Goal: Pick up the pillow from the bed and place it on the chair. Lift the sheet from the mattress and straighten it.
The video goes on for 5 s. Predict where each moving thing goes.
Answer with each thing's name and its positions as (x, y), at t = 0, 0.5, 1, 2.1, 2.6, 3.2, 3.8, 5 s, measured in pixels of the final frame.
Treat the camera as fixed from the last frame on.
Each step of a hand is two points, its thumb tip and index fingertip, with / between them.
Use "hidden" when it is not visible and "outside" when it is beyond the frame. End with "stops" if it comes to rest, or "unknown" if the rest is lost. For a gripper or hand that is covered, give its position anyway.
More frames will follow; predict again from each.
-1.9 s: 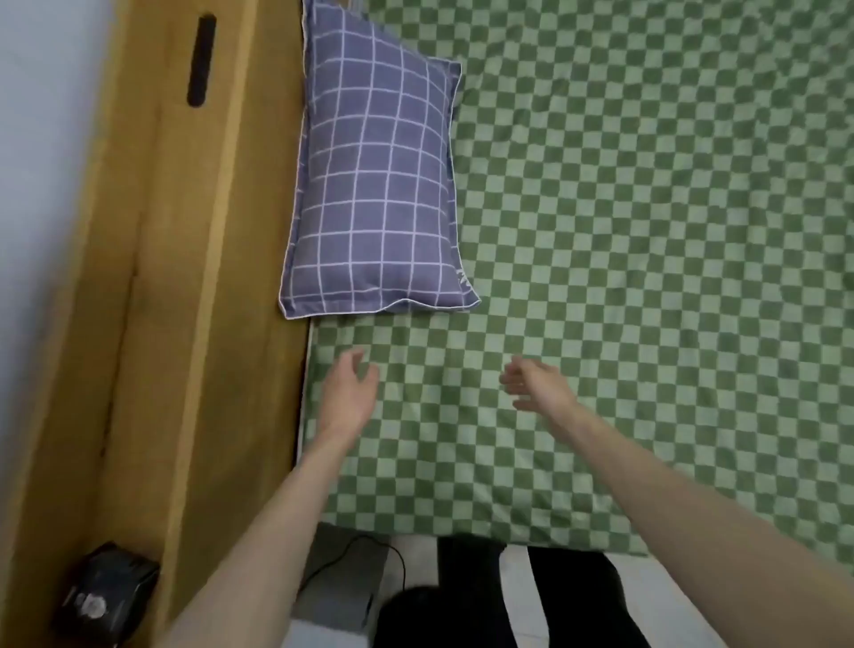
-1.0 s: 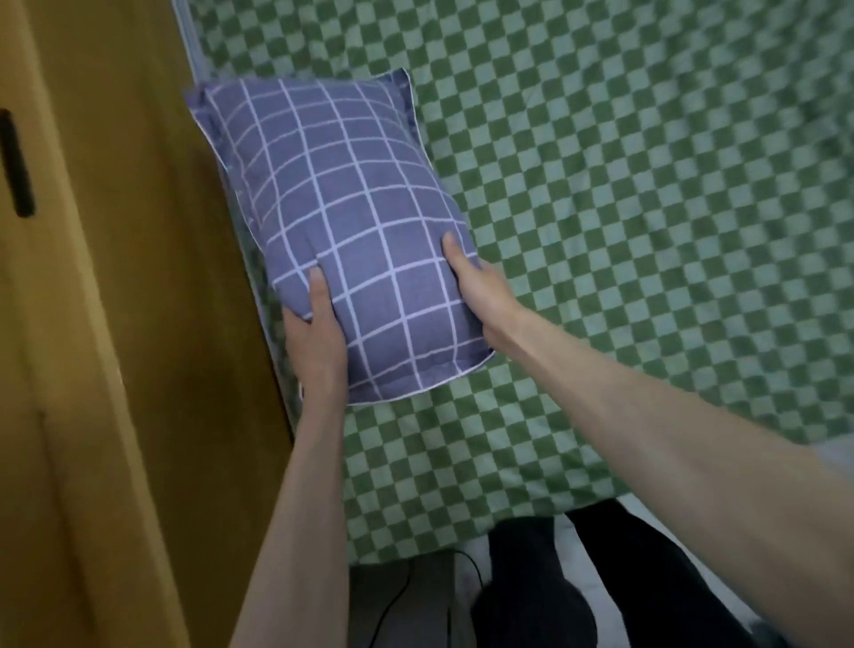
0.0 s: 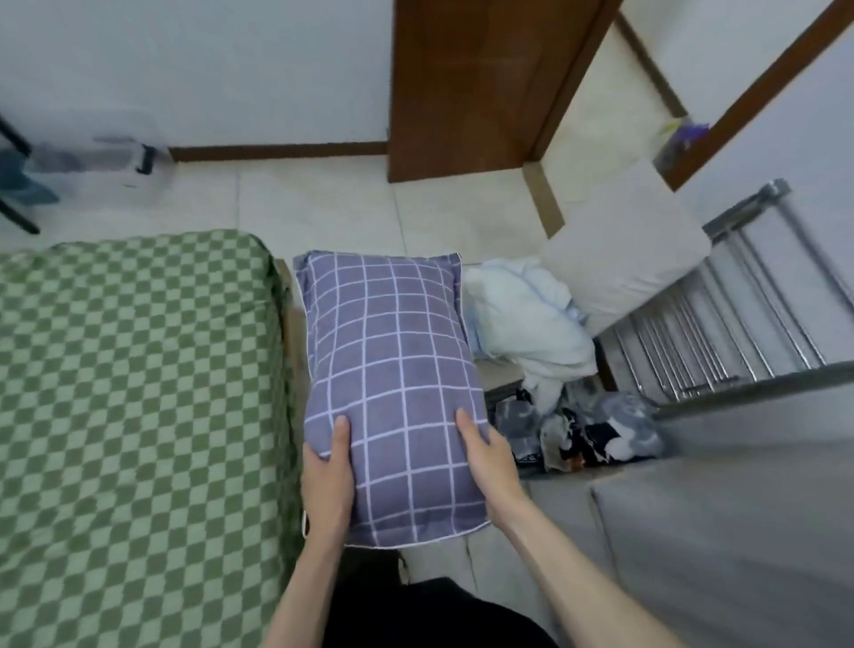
purple grid-pattern pillow: (394, 387) (541, 198) (573, 246) hidden hidden hidden hidden hidden
green checkered bed sheet: (140, 434) (140, 434) (140, 434) (140, 434) (140, 434) (140, 434) outside outside
left hand: (341, 419)/(319, 421) (483, 249)/(464, 264) (567, 300)/(537, 302) outside outside outside outside outside
right hand: (460, 407)/(454, 421) (576, 256)/(570, 271) (621, 306)/(622, 322) (419, 633)/(433, 634) outside outside outside outside

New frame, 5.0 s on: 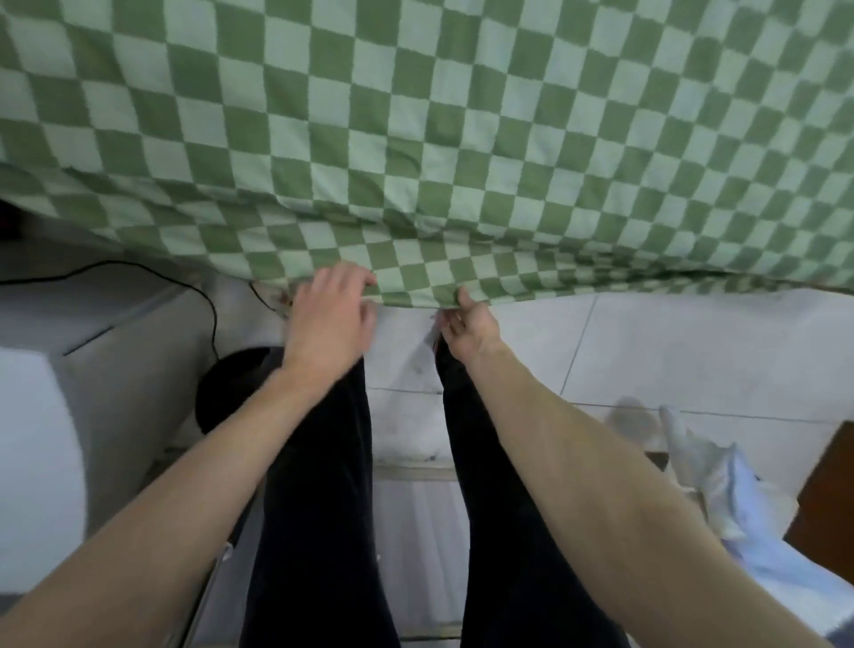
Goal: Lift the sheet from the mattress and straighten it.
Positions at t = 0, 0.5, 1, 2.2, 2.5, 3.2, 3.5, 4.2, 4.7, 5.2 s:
green checkered bed sheet: (440, 140) (576, 140) (559, 134) outside outside outside outside outside outside outside
left hand: (365, 302)/(363, 279) (469, 309)/(466, 296) (447, 318)/(463, 314) (797, 370)/(774, 362) (807, 388)/(779, 377) outside/(853, 363) outside outside outside outside
right hand: (454, 288)/(456, 287) (511, 261)/(506, 256) (601, 254)/(577, 254) outside/(820, 331) (845, 319)/(808, 334) outside outside outside outside outside

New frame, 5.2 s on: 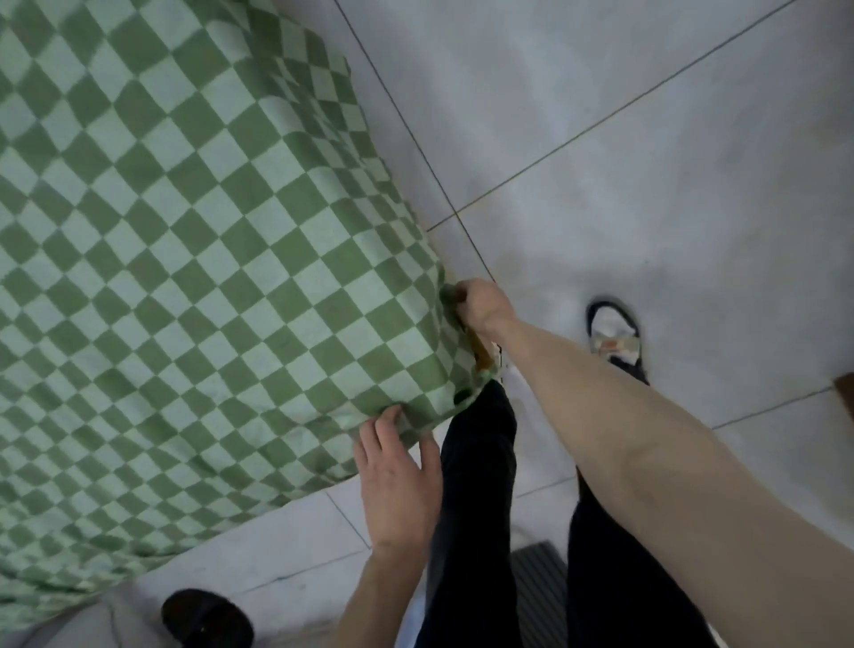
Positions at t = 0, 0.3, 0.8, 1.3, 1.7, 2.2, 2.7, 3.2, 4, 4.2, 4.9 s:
green checkered bed sheet: (200, 281) (233, 289) (219, 243) (90, 218) (90, 218) (90, 218) (90, 218) (90, 218) outside outside outside
left hand: (422, 435)/(400, 414) (500, 401)/(485, 400) (619, 348)/(600, 324) outside/(783, 415) outside unknown
right hand: (460, 306)/(451, 302) (536, 280)/(525, 278) (666, 253)/(661, 258) unknown

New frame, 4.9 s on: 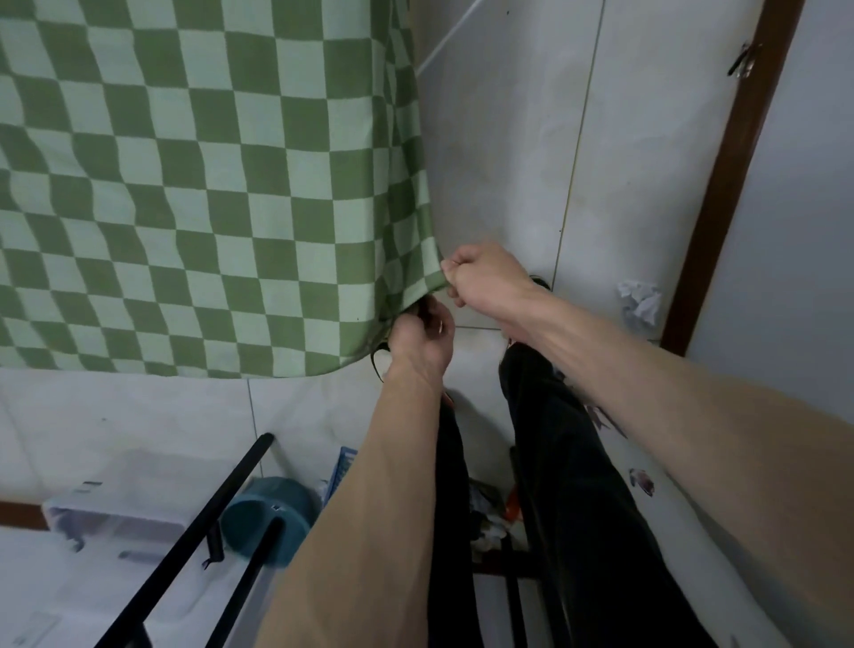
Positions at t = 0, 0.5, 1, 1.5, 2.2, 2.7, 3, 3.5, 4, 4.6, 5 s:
green checkered bed sheet: (200, 187) (209, 196) (211, 200) (218, 216) (205, 257) (193, 263) (187, 239) outside stops
left hand: (427, 300)/(424, 289) (453, 369)/(455, 385) (455, 378)/(461, 390) (409, 383)/(439, 385) (421, 430)/(441, 452) (360, 416)/(394, 415) (347, 416)/(370, 418) (466, 491)/(469, 486) outside unknown
right hand: (444, 262)/(442, 281) (444, 315)/(432, 326) (460, 339)/(436, 347) (484, 352)/(473, 374) (503, 309)/(489, 319) (480, 398)/(471, 401) (502, 385)/(500, 399) (827, 354)/(808, 377) unknown

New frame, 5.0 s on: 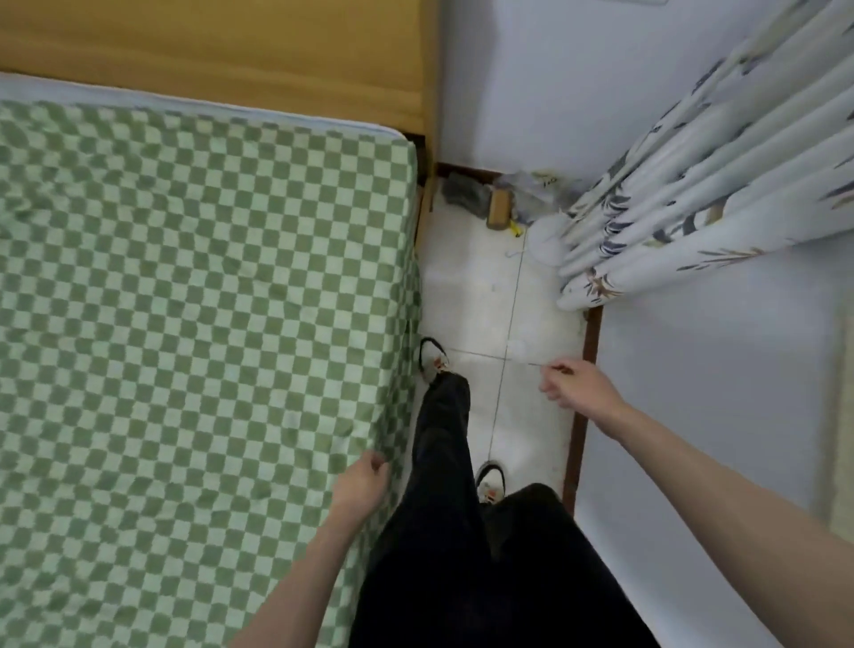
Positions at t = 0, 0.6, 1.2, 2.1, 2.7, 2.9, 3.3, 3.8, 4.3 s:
green checkered bed sheet: (194, 354) (276, 243) (317, 256) (308, 222) (236, 260) (195, 282) (169, 423) outside outside
left hand: (384, 464)/(382, 465) (398, 216)/(385, 191) (395, 216)/(382, 191) (396, 219)/(384, 193) (432, 217)/(434, 228) (397, 236)/(409, 241) (431, 278)/(429, 289) (408, 595)/(414, 595) outside
right hand: (546, 372)/(541, 380) (419, 276)/(430, 273) (489, 309)/(491, 320) (457, 171)/(458, 175) (451, 237)/(448, 232) (445, 211)/(442, 206) (355, 264)/(370, 270) (215, 618)/(263, 607) outside

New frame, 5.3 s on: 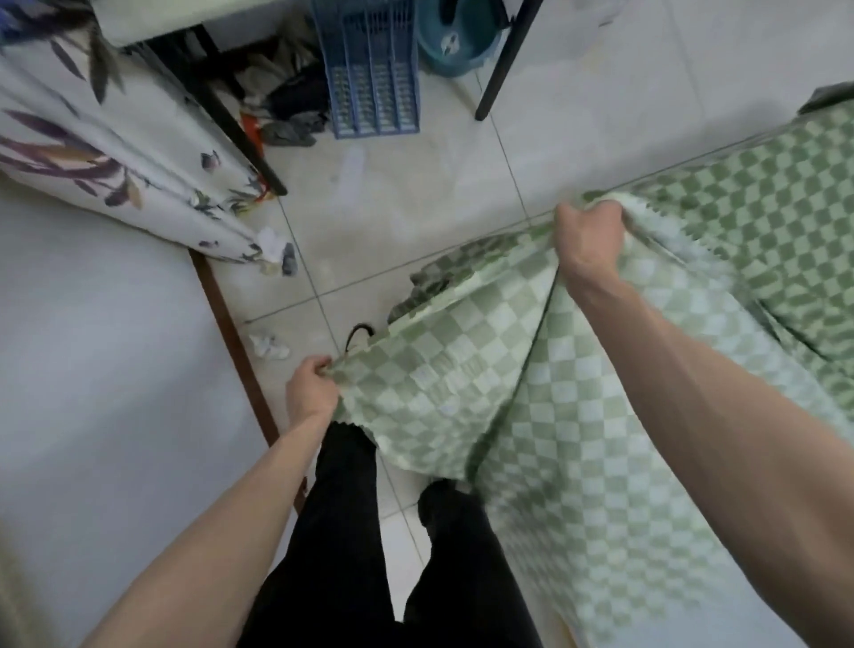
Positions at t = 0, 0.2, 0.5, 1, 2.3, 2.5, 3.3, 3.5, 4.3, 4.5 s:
green checkered bed sheet: (614, 374) (550, 313) (508, 290) (690, 388) stops
left hand: (321, 378)/(328, 358) (291, 298)/(296, 299) (302, 268)/(307, 277) (308, 268)/(315, 275) outside outside outside outside outside outside
right hand: (569, 217)/(575, 221) (521, 165)/(519, 167) (469, 173)/(465, 175) (435, 281)/(441, 285) (654, 99)/(638, 94) (724, 110)/(704, 106) outside outside outside outside

